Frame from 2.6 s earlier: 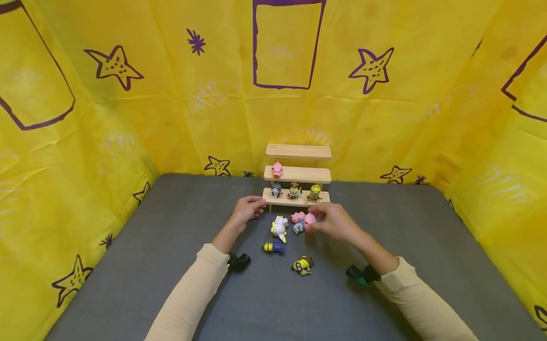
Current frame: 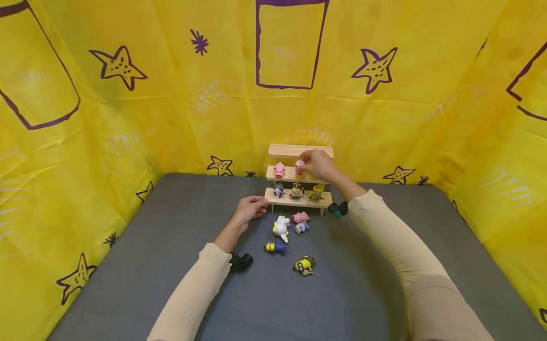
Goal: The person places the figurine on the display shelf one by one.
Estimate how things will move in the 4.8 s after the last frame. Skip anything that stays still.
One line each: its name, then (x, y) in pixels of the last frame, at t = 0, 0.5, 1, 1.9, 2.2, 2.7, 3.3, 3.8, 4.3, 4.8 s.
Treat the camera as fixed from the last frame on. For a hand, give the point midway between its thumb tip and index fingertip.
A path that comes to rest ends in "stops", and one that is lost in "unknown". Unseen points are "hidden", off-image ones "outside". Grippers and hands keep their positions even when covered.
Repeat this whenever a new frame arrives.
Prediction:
right hand: (295, 165) (296, 170) (300, 163) (304, 198) (300, 216) (296, 222) (292, 220) (294, 220) (298, 226) (307, 221)

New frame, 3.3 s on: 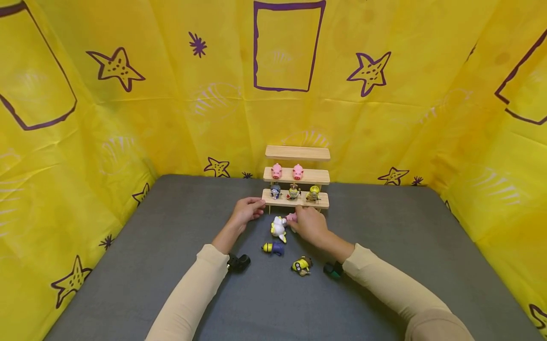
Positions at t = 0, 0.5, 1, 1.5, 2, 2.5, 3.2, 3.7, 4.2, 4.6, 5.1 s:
pink pig figurine: (291, 219) (292, 220) (299, 222) (306, 218) (315, 206) (322, 190) (321, 175) stops
right hand: (290, 221) (291, 220) (296, 226) (304, 221) (310, 206) (318, 192) (318, 175) (314, 172) (317, 166) (306, 181) (298, 195)

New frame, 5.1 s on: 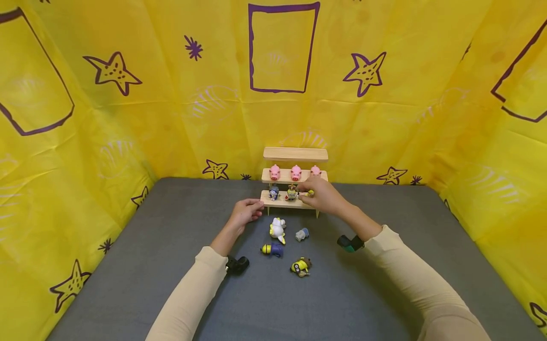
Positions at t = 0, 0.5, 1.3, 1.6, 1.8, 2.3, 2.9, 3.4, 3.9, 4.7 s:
yellow figurine with white long-eared hat: (278, 229) (278, 229) (276, 229) (273, 231) (271, 230) (270, 228) (278, 223) (281, 206) (291, 183) (283, 147)
right hand: (295, 195) (284, 211) (275, 237) (273, 237) (268, 236) (268, 233) (273, 222) (281, 204) (292, 174) (286, 139)

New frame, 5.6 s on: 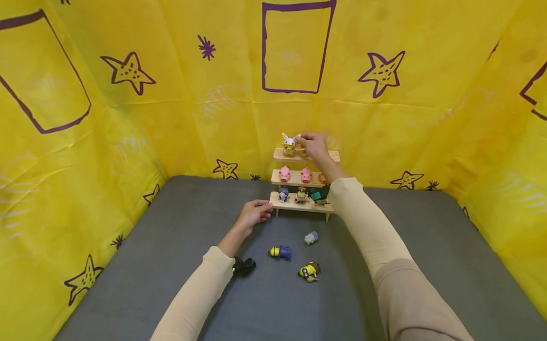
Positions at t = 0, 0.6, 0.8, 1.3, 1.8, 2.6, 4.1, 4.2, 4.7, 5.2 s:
right hand: (292, 136) (292, 136) (293, 136) (294, 136) (308, 139) (307, 200) (311, 238) (312, 236) (310, 238) (306, 239)

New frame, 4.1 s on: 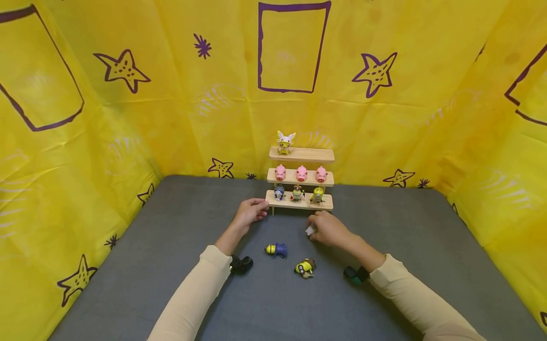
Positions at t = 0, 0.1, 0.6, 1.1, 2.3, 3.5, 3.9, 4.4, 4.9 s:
small blue and gray figurine: (310, 230) (309, 231) (305, 232) (301, 234) (306, 211) (308, 161) (303, 151) stops
right hand: (307, 235) (308, 234) (305, 236) (302, 237) (303, 212) (306, 159) (300, 149) (297, 144) (303, 149)

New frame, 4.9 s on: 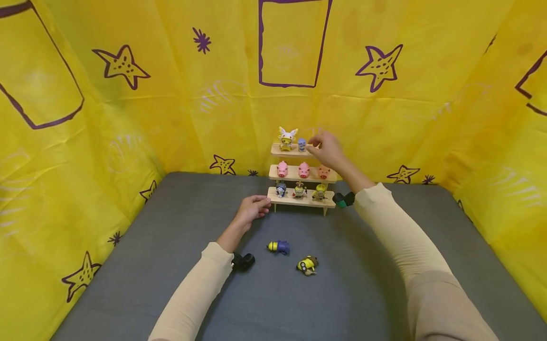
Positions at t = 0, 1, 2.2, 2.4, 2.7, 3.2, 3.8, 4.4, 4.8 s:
yellow and brown minion figurine: (307, 265) (307, 265) (310, 271) (310, 270) (311, 259) (312, 242) (317, 218) (322, 176) (326, 157)
right hand: (305, 146) (302, 256) (310, 277) (309, 274) (309, 265) (309, 246) (314, 222) (319, 179) (324, 159)

